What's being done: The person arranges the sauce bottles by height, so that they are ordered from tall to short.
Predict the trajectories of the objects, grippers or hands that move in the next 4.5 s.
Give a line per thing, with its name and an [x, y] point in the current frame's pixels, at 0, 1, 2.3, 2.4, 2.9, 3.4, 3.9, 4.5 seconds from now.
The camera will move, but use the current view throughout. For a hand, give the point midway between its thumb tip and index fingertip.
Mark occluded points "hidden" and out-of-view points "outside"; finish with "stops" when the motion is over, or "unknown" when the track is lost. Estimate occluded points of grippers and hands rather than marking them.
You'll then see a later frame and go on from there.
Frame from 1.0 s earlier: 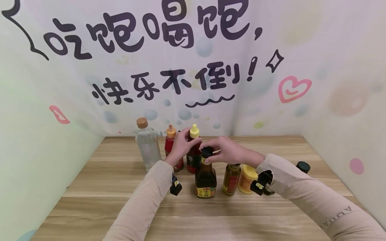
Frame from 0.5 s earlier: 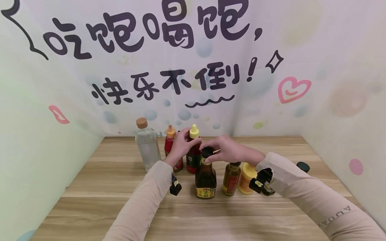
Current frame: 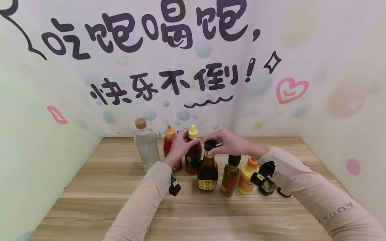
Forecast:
soy sauce bottle with yellow label: [207, 169] [215, 155] stops
right hand: [204, 149] [213, 134] stops

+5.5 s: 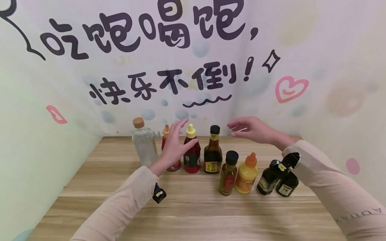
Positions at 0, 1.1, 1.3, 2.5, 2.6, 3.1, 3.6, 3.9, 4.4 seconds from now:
oil bottle with red label: [228, 175] [228, 175] [228, 175] [229, 176] [229, 176] [229, 176] [228, 170] [230, 165] [231, 160]
left hand: [192, 129] [238, 156] [241, 159] [236, 160] [237, 160] [237, 161] [236, 154] [237, 150] [238, 145]
right hand: [229, 130] [245, 152] [246, 156] [247, 161] stops

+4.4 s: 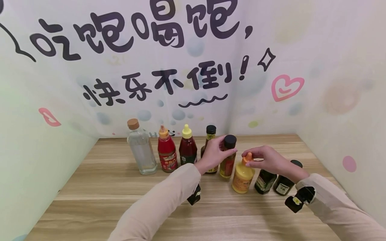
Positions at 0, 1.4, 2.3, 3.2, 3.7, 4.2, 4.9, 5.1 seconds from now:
yellow squeeze bottle with orange cap: [243, 175] [243, 175] [243, 175] [243, 175] [244, 175] [247, 167] [249, 157] [249, 156]
right hand: [243, 161] [243, 161] [243, 161] [243, 162] [243, 161] [248, 153] [250, 142] [249, 142]

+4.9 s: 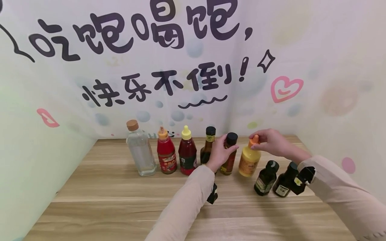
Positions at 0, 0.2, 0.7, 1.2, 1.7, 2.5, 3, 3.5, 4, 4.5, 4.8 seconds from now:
left hand: [236, 142] [235, 141] [236, 142] [236, 142] [235, 141] [235, 141] [235, 140] [234, 138] [233, 141] [244, 140] [258, 147]
right hand: [249, 143] [249, 143] [246, 144] [245, 144] [246, 144] [246, 145] [247, 144] [251, 139] [264, 137] [277, 142] [283, 147]

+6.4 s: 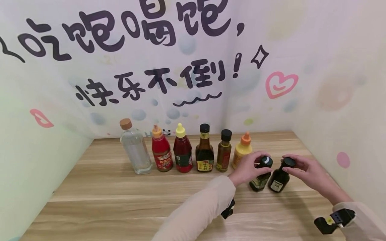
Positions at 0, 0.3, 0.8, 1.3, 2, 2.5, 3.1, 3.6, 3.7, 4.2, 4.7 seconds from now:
dark green bottle with blue-marked cap: [261, 175] [261, 175] [261, 176] [261, 176] [264, 165] [263, 160] stops
left hand: [271, 163] [270, 163] [270, 163] [269, 162] [271, 154] [271, 149] [271, 148] [269, 146] stops

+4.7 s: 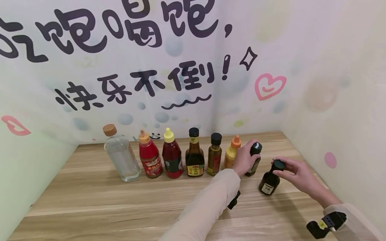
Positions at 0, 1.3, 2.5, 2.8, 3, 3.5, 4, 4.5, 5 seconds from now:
small dark bottle with white label: [271, 179] [275, 175] [268, 162] stops
left hand: [259, 148] [259, 148] [258, 147] [258, 146] [258, 146] [258, 146] [258, 147] [255, 148] [253, 155]
right hand: [272, 165] [279, 160] [269, 147] [268, 145] [268, 145] [268, 145] [268, 145] [271, 143] [279, 144]

